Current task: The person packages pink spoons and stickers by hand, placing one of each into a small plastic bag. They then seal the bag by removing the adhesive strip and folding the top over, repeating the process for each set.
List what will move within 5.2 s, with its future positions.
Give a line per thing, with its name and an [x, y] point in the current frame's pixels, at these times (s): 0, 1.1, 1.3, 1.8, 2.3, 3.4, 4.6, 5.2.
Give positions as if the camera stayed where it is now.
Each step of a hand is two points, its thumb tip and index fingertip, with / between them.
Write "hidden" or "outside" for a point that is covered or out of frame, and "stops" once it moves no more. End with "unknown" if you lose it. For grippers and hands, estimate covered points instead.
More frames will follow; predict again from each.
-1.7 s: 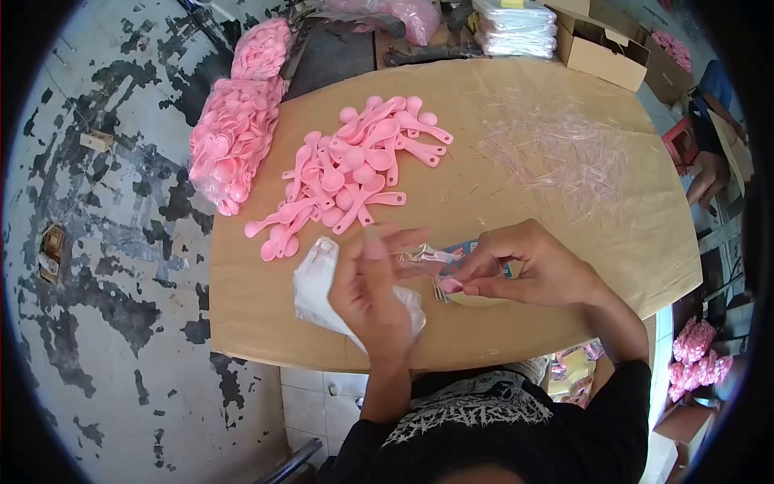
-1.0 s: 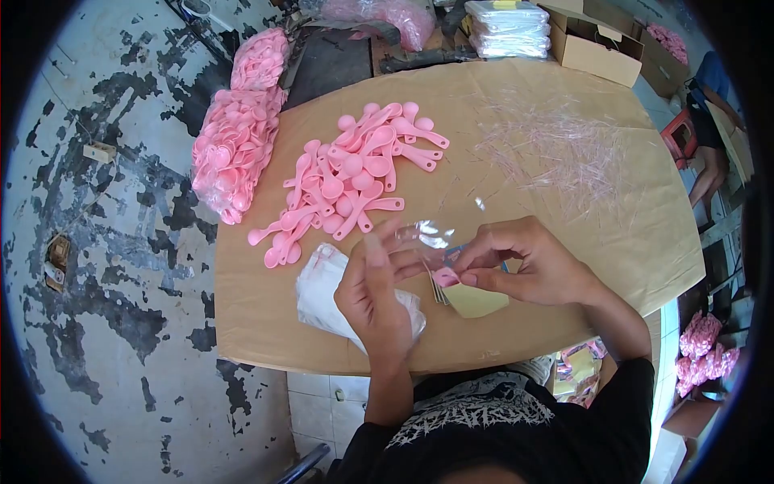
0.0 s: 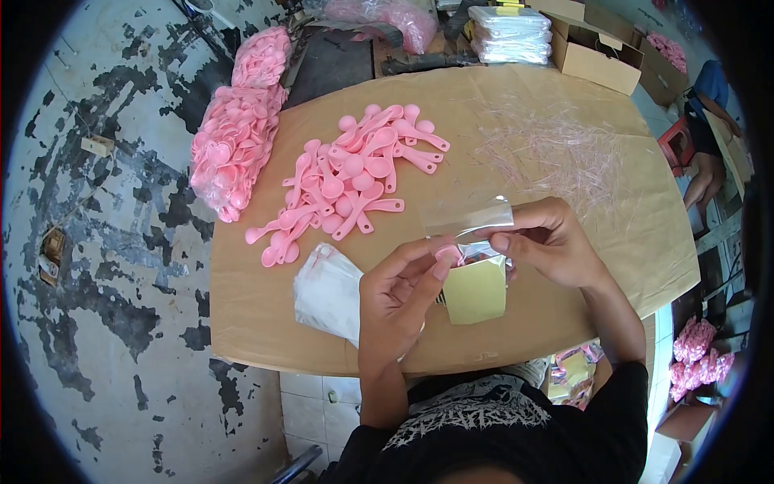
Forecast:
clear packet with pink spoon and sticker: [474, 278] [474, 304] [475, 307] [485, 295] [532, 313] hidden hidden hidden
small clear plastic bag: hidden hidden hidden hidden hidden [339, 282] [275, 312] [273, 310]
blue sticker card with yellow back: [476, 262] [476, 262] [476, 262] [476, 262] [476, 262] [476, 262] [470, 227] [409, 268]
left hand: [445, 268]/[448, 238] [444, 275]/[460, 276] [440, 275]/[447, 281] [469, 285]/[456, 270] [428, 342]/[414, 314] [375, 356]/[373, 337] [311, 306]/[308, 280] [308, 304]/[307, 275]
right hand: [495, 250]/[476, 235] [527, 277]/[507, 286] [527, 276]/[509, 289] [529, 277]/[518, 234] [548, 320]/[543, 263] [388, 277]/[388, 269] [466, 232]/[462, 221] [394, 283]/[391, 276]

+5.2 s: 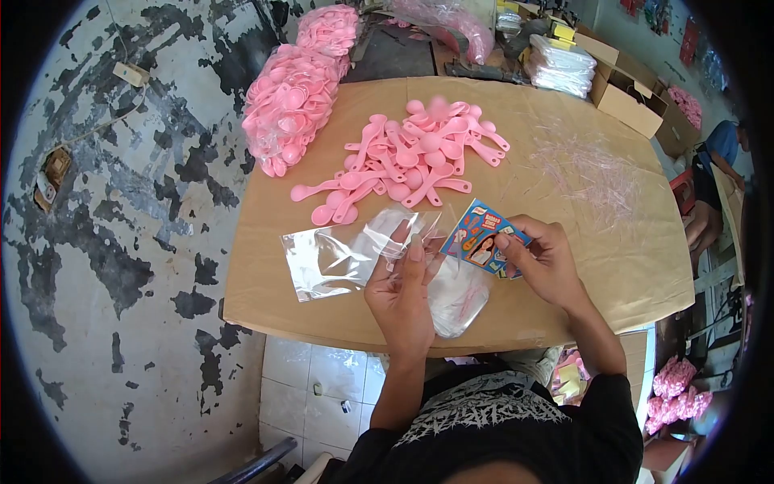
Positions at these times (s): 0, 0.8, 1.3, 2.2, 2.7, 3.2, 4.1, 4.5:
small clear plastic bag: [360, 255] [389, 231] [477, 280] [361, 308] [357, 303] [412, 291] [539, 296] [542, 294]
blue sticker card with yellow back: [484, 240] [476, 261] [459, 282] [342, 313] [333, 311] [381, 297] [525, 320] [525, 317]
pink plastic spoon: hidden hidden hidden hidden [440, 150] [445, 281] [533, 291] [540, 284]
left hand: [412, 249]/[404, 223] [447, 244]/[444, 223] [423, 262]/[438, 218] [358, 314]/[334, 285] [341, 309]/[322, 284] [370, 311]/[368, 268] [528, 304]/[537, 276] [516, 267]/[517, 235]
right hand: [498, 239]/[488, 236] [494, 270]/[489, 265] [484, 276]/[475, 269] [441, 196]/[434, 189] [449, 170]/[447, 156] [480, 290]/[478, 269] [548, 244]/[542, 233] [545, 247]/[544, 229]

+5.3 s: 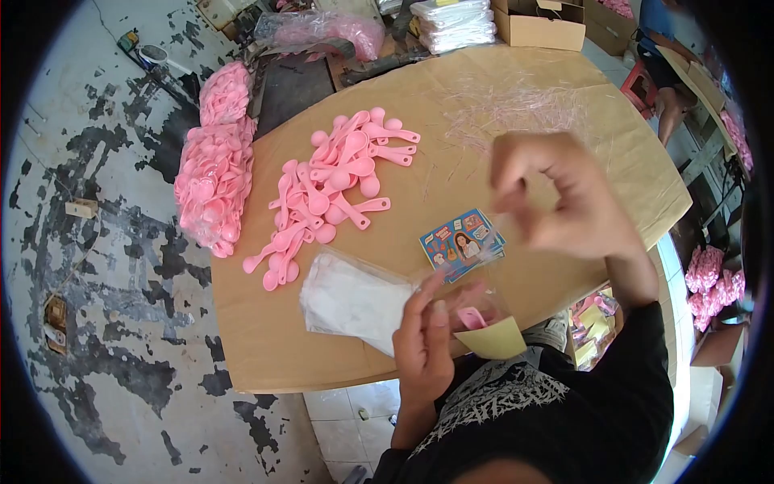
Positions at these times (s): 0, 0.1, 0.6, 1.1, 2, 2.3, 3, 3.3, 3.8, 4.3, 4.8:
small clear plastic bag: [483, 321] [470, 318] [454, 287] [463, 275] [490, 289] [485, 305] [493, 301] [570, 326] hidden hidden hidden
blue sticker card with yellow back: [492, 339] [480, 335] [463, 307] [471, 291] [488, 296] [486, 314] [496, 313] [570, 327] hidden hidden hidden
pink plastic spoon: [472, 318] [458, 315] [447, 287] [451, 268] [466, 267] [467, 276] [469, 283] hidden hidden hidden hidden
thin clear adhesive backing strip: [493, 244] [597, 232] hidden hidden hidden hidden hidden hidden hidden hidden hidden
blue sticker card with yellow back: [461, 243] [461, 243] [461, 243] [461, 243] [461, 243] [461, 243] [461, 243] [461, 243] [461, 243] [461, 243] [445, 234]
left hand: [435, 307]/[433, 270] [418, 301]/[424, 269] [424, 275]/[438, 250] [422, 265]/[429, 234] [453, 278]/[462, 260] [438, 289]/[460, 283] [484, 316]/[468, 288] [377, 351]/[358, 329] [380, 345]/[369, 327] [382, 345]/[384, 327] [367, 318]/[371, 284]
right hand: [504, 221]/[514, 207] [571, 197]/[568, 186] [529, 184]/[509, 171] [484, 271]/[460, 250] [510, 255]/[496, 256] [516, 263]/[504, 274] [502, 282]/[483, 255] [559, 289]/[544, 274] [381, 284]/[388, 270] [374, 267]/[381, 258] [415, 283]/[411, 276]

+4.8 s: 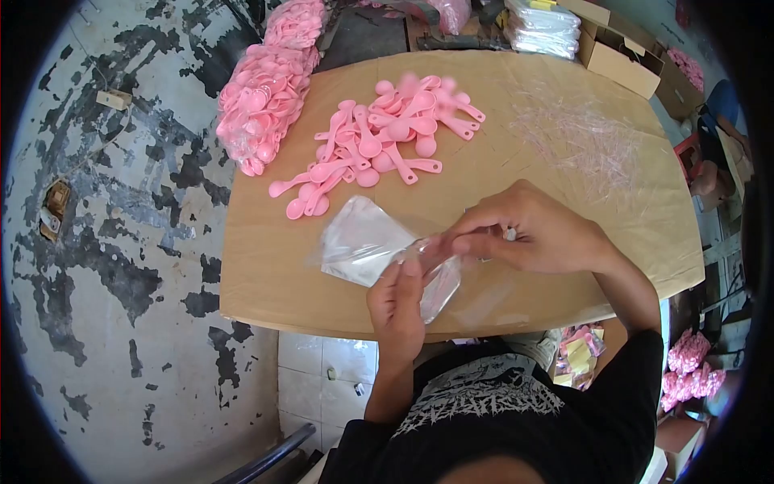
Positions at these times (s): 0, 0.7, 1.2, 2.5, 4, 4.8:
small clear plastic bag: [393, 254] [321, 249] [326, 248] [284, 319] [359, 294] [383, 289]
blue sticker card with yellow back: [493, 213] [478, 189] [426, 255] [283, 325] [331, 293] [356, 291]
left hand: [407, 266]/[417, 234] [353, 251]/[359, 232] [372, 252]/[376, 228] [305, 324]/[269, 298] [326, 312]/[313, 263] [348, 308]/[342, 240]
right hand: [469, 244]/[463, 237] [503, 195]/[498, 185] [436, 255]/[431, 243] [336, 293]/[346, 284] [395, 294]/[402, 260] [443, 262]/[461, 239]

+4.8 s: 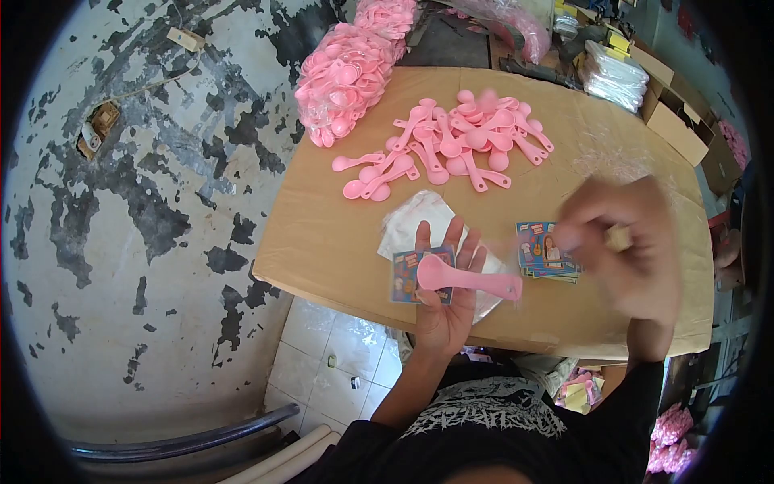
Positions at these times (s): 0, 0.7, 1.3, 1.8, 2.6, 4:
small clear plastic bag: [453, 278] [460, 260] [540, 272] [548, 279] [560, 305] [573, 281]
blue sticker card with yellow back: [422, 276] [428, 262] [540, 299] [548, 302] [560, 323] [571, 289]
pink plastic spoon: [467, 278] [466, 262] [545, 267] [559, 273] [565, 302] [583, 262]
left hand: [421, 289]/[422, 224] [419, 252]/[429, 222] [551, 283]/[547, 252] [518, 254]/[527, 235] [529, 273]/[537, 242] [556, 263]/[566, 253]
right hand: [552, 252]/[562, 238] [513, 260]/[505, 208] [564, 188]/[562, 149] [563, 231]/[557, 208] [657, 258]/[668, 244] [590, 264]/[583, 250]

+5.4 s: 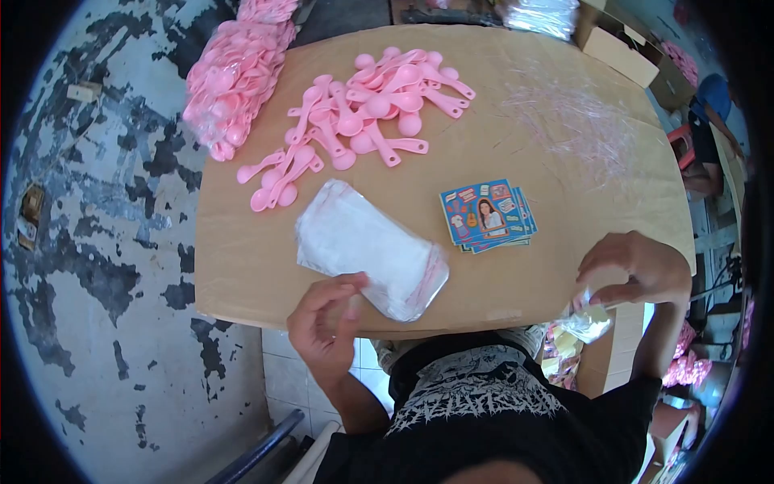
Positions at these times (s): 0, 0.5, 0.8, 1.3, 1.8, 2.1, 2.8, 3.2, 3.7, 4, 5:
small clear plastic bag: [371, 250] [371, 250] [374, 225] [406, 266] [343, 270] [334, 267] [334, 294] [263, 302] [258, 308] [284, 293] [458, 251]
blue sticker card with yellow back: [483, 212] [483, 212] [483, 212] [483, 212] [476, 182] [419, 238] [346, 290] [243, 319] [241, 326] [263, 311] [476, 287]
pink plastic spoon: hidden hidden hidden hidden hidden hidden hidden hidden [296, 189] [319, 249] [456, 254]
left hand: [362, 308]/[355, 286] [380, 303]/[372, 276] [385, 308]/[386, 282] [390, 262]/[407, 218] [346, 256]/[341, 228] [345, 256]/[336, 226] [297, 308]/[297, 247] [234, 336]/[218, 303] [245, 330]/[218, 306] [267, 319]/[242, 286] [469, 292]/[471, 251]
right hand: [595, 300]/[583, 279] [393, 238]/[395, 221] [415, 196]/[416, 195] [478, 219]/[471, 205] [499, 192]/[494, 183] [439, 257]/[437, 244] [361, 297]/[368, 291] [282, 201]/[271, 197] [300, 162]/[303, 157] [352, 205]/[344, 210] [457, 172]/[444, 139]

